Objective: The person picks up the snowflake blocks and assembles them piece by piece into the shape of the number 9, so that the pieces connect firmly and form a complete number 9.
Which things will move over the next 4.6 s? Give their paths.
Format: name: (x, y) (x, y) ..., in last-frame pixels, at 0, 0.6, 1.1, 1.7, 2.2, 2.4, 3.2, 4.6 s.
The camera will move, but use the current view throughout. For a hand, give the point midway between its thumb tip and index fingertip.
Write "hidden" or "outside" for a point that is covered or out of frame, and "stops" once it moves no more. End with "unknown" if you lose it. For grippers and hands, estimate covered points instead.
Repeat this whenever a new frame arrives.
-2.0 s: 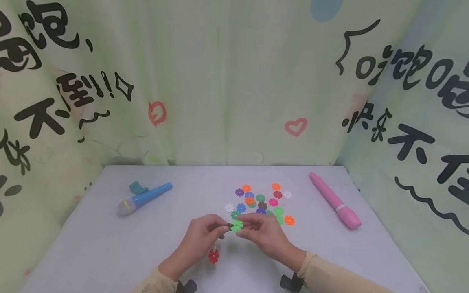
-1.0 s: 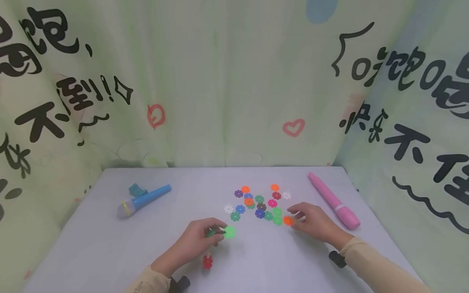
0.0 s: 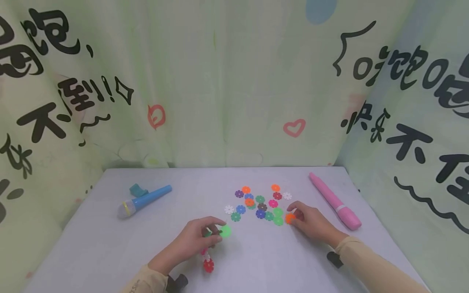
orange snowflake block: (290, 219) (268, 222) (249, 229) (235, 232) (235, 233) (234, 233) (226, 228) (224, 228)
right hand: (295, 215) (272, 221) (252, 227) (239, 231) (239, 233) (239, 233) (281, 219) (284, 218)

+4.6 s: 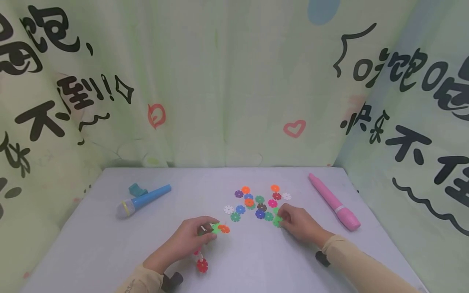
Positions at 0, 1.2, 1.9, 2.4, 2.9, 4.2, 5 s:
light green snowflake block: (278, 221) (257, 228) (239, 227) (237, 229) (236, 229) (228, 228) (227, 231)
right hand: (284, 219) (262, 224) (245, 226) (243, 227) (242, 228) (264, 219) (272, 217)

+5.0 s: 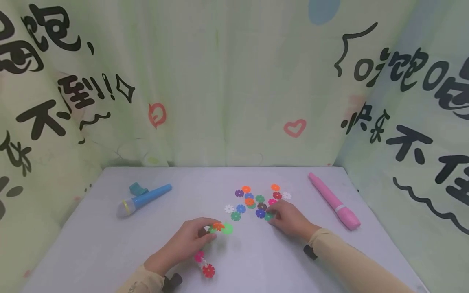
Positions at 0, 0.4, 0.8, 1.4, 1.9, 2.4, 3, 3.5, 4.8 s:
light green snowflake block: (228, 230) (228, 229) (227, 226) (226, 223) (228, 223) (228, 223) (228, 225) (228, 227) (216, 221)
dark green snowflake block: (270, 216) (270, 217) (266, 218) (242, 228) (238, 227) (238, 226) (237, 227) (237, 229) (225, 223)
right hand: (273, 216) (276, 216) (269, 216) (246, 227) (242, 228) (242, 228) (241, 229) (241, 231) (275, 214)

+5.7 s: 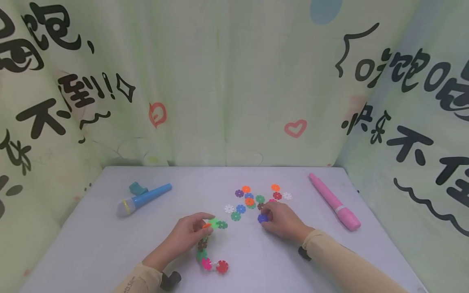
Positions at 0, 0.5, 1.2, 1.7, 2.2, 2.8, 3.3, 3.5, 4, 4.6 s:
dark blue snowflake block: (262, 218) (253, 224) (237, 227) (236, 228) (235, 229) (236, 228) (229, 227) (227, 227) stops
right hand: (267, 218) (258, 224) (240, 227) (240, 228) (239, 228) (240, 228) (248, 224) (266, 218) (285, 210) (285, 210)

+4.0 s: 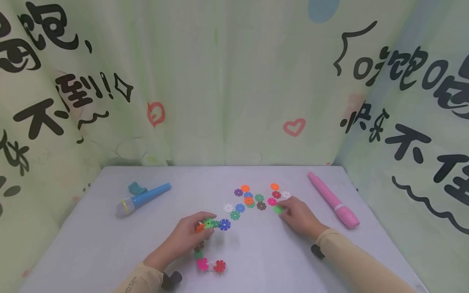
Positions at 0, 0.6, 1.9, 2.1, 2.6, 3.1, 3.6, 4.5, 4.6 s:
dark blue snowflake block: (225, 225) (224, 225) (221, 225) (221, 225) (222, 225) (222, 223) (217, 221) (212, 220) (212, 220)
light green snowflake block: (278, 209) (278, 211) (241, 227) (235, 228) (231, 227) (231, 226) (226, 222) (221, 222) (221, 222)
right hand: (284, 208) (285, 209) (246, 226) (239, 227) (236, 228) (236, 226) (249, 219) (266, 211) (267, 211)

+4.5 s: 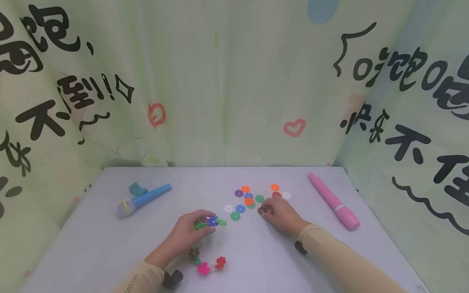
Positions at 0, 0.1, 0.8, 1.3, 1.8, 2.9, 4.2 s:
brown snowflake block: (262, 210) (262, 211) (259, 215) (252, 218) (234, 220) (229, 220) (227, 224)
right hand: (266, 211) (267, 212) (264, 213) (257, 216) (240, 219) (234, 219) (234, 224)

